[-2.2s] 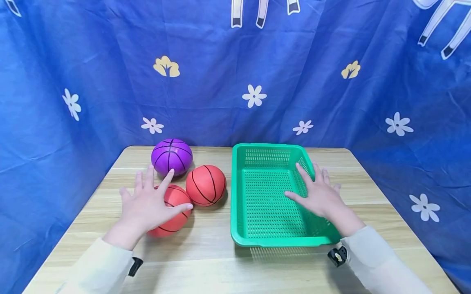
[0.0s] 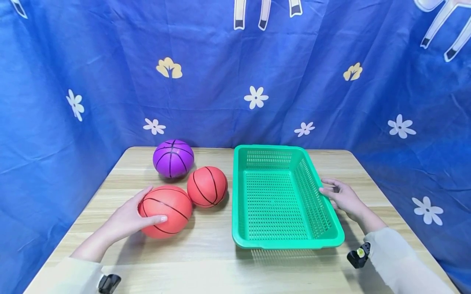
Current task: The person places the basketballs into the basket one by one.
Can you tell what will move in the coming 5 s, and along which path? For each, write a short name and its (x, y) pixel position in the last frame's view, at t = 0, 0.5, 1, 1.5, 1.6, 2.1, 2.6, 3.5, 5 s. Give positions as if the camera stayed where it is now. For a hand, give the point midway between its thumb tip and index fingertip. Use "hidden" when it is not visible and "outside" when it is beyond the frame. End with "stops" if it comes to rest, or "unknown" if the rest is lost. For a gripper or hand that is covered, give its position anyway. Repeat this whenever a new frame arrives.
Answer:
orange-red toy basketball: (166, 212) (166, 212) (163, 212) (161, 192) (160, 185) (179, 163) (212, 153) (260, 148) (282, 164)
left hand: (146, 201) (145, 202) (143, 202) (137, 183) (136, 177) (155, 154) (192, 143) (241, 138) (266, 155)

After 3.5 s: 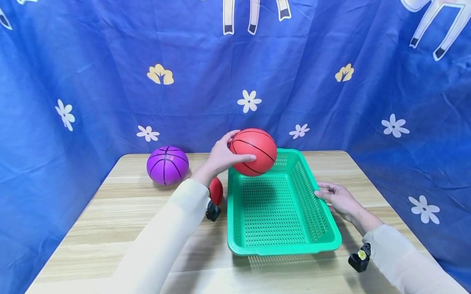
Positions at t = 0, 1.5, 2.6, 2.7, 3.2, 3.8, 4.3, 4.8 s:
orange-red toy basketball: (253, 152) (277, 167) (275, 174) (279, 174) stops
left hand: (234, 142) (261, 158) (257, 159) (257, 155) (254, 144) (233, 135) (198, 130) (167, 137)

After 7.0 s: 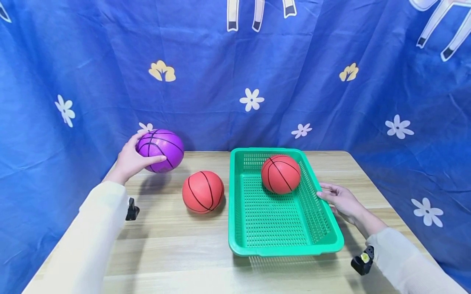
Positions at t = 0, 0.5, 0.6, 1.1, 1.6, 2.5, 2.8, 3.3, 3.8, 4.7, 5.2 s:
purple toy basketball: (160, 151) (167, 141) (169, 141) (193, 143) (225, 156) (267, 184) (279, 196) (287, 207) (294, 216) (294, 220) (289, 220)
left hand: (141, 144) (146, 134) (149, 134) (172, 136) (204, 147) (250, 176) (263, 187) (274, 198) (282, 209) (281, 209) (268, 188)

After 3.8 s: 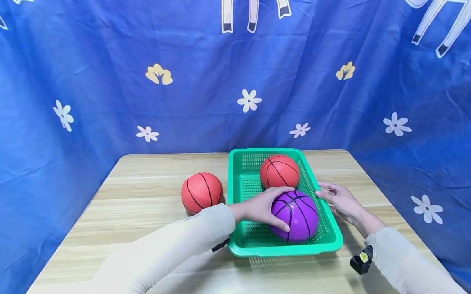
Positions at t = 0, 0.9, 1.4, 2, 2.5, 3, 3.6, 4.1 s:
left hand: (281, 209) (279, 209) (265, 188) (234, 169) (207, 164) (188, 173) (185, 188) (185, 191)

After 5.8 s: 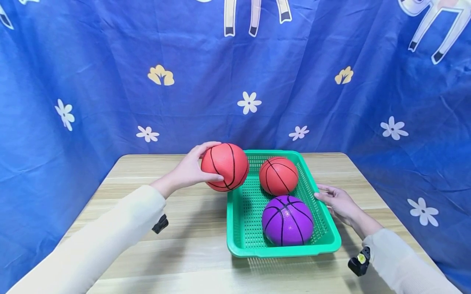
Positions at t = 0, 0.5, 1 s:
orange-red toy basketball: (224, 167) (245, 172) (253, 177)
left hand: (209, 161) (231, 165) (242, 172)

